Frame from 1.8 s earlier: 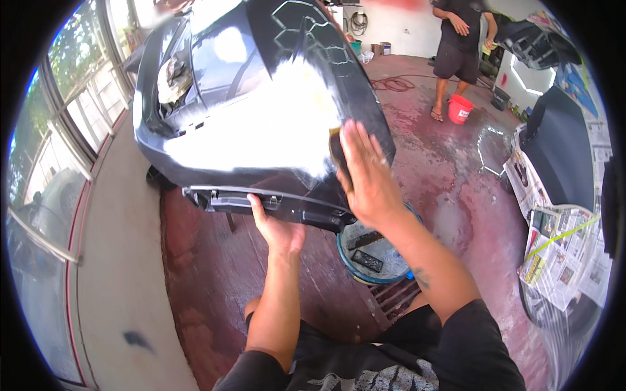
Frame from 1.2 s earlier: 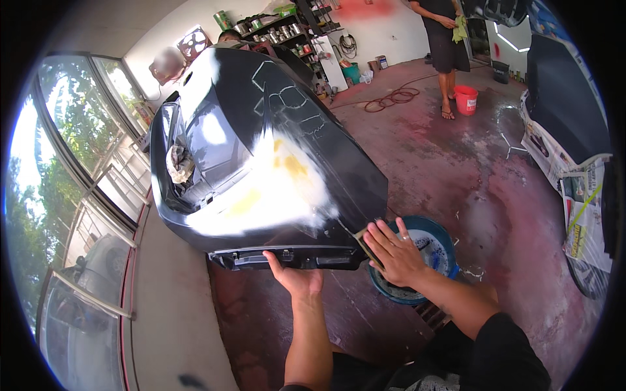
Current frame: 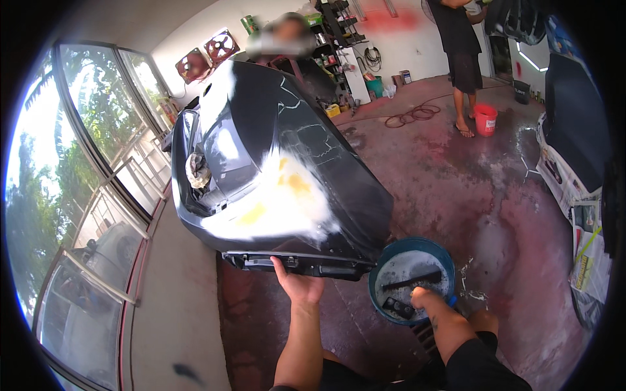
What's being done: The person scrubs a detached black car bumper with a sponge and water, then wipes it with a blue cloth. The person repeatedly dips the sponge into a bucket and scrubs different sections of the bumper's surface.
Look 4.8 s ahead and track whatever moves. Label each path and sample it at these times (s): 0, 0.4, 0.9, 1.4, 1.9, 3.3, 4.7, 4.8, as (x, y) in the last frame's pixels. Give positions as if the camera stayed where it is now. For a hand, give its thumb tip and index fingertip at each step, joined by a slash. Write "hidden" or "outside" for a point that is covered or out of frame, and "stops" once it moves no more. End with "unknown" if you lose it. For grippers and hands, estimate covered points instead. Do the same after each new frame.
black car bumper with white primer patch: (274, 176) (277, 167) (274, 168) (274, 172) (267, 180) (254, 196) (259, 188) (252, 189)
black sanding sponge with yellow-backed paper: hidden hidden hidden (413, 295) (439, 253) (260, 238) (215, 225) (228, 226)
left hand: (271, 258)/(290, 241) (275, 254)/(293, 243) (273, 256)/(296, 240) (239, 260)/(256, 236) (240, 262)/(251, 241) (269, 260)/(269, 246) (279, 259)/(271, 247) (277, 260)/(270, 247)
right hand: (416, 299)/(416, 297) (419, 288)/(417, 281) (413, 299)/(414, 298) (413, 292)/(409, 292) (442, 240)/(437, 234) (274, 258)/(251, 248) (240, 249)/(219, 236) (247, 250)/(225, 235)

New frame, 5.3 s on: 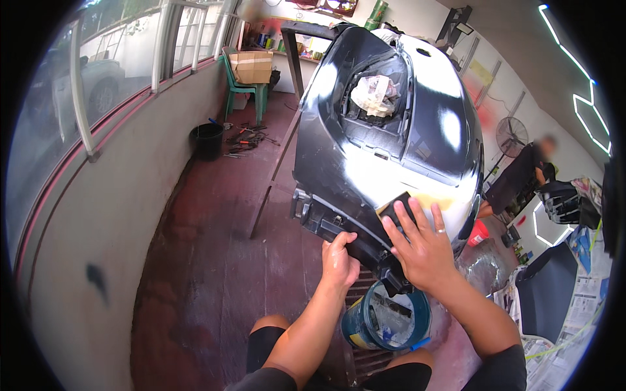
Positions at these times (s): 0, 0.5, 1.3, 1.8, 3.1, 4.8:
black car bumper with white primer patch: (391, 159) (375, 159) (379, 159) (383, 154) (392, 160) (392, 159)
black sanding sponge with yellow-backed paper: (396, 211) (426, 243) (457, 279) (376, 200) (328, 157) (323, 148)
right hand: (393, 249)/(390, 220) (378, 327)/(381, 324) (451, 283)/(463, 284) (390, 204)/(373, 171) (347, 177)/(343, 137) (345, 177)/(339, 140)

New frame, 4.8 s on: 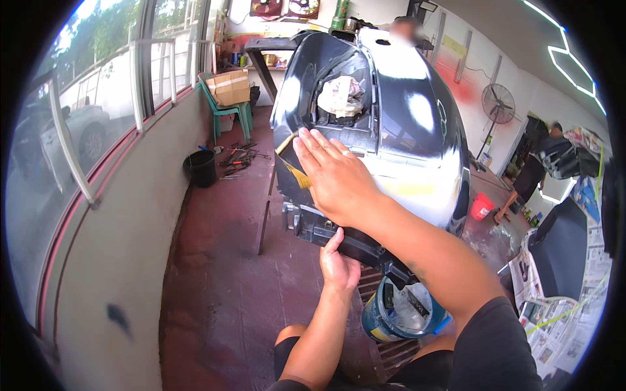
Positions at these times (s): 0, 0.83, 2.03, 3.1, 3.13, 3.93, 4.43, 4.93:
black car bumper with white primer patch: (372, 152) (356, 148) (348, 146) (343, 154) (343, 154) (343, 154) (354, 160) (361, 158)
black sanding sponge with yellow-backed paper: (295, 158) (456, 232) (407, 300) (428, 275) (430, 275) (388, 300) (414, 297) (459, 239)
left hand: (337, 229)/(343, 217) (308, 227)/(318, 217) (309, 249)/(310, 245) (423, 266)/(422, 269) (425, 265)/(423, 268) (345, 285)/(342, 287) (295, 223)/(323, 210) (319, 227)/(338, 218)
right hand: (321, 181)/(309, 148) (457, 257)/(458, 230) (410, 305)/(414, 293) (435, 284)/(432, 277) (436, 284)/(433, 277) (392, 299)/(390, 295) (413, 301)/(416, 296) (459, 250)/(460, 230)

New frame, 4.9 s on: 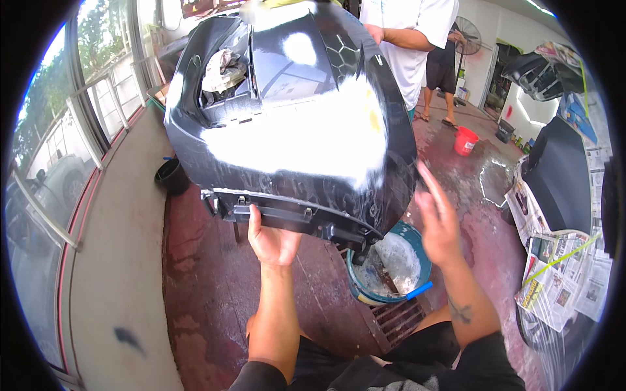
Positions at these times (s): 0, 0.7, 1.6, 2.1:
black sanding sponge with yellow-backed paper: (419, 186) (364, 186) (363, 174) (277, 157)
right hand: (420, 199)/(419, 174) (351, 212)/(328, 191) (353, 203)/(329, 180) (289, 198)/(263, 173)

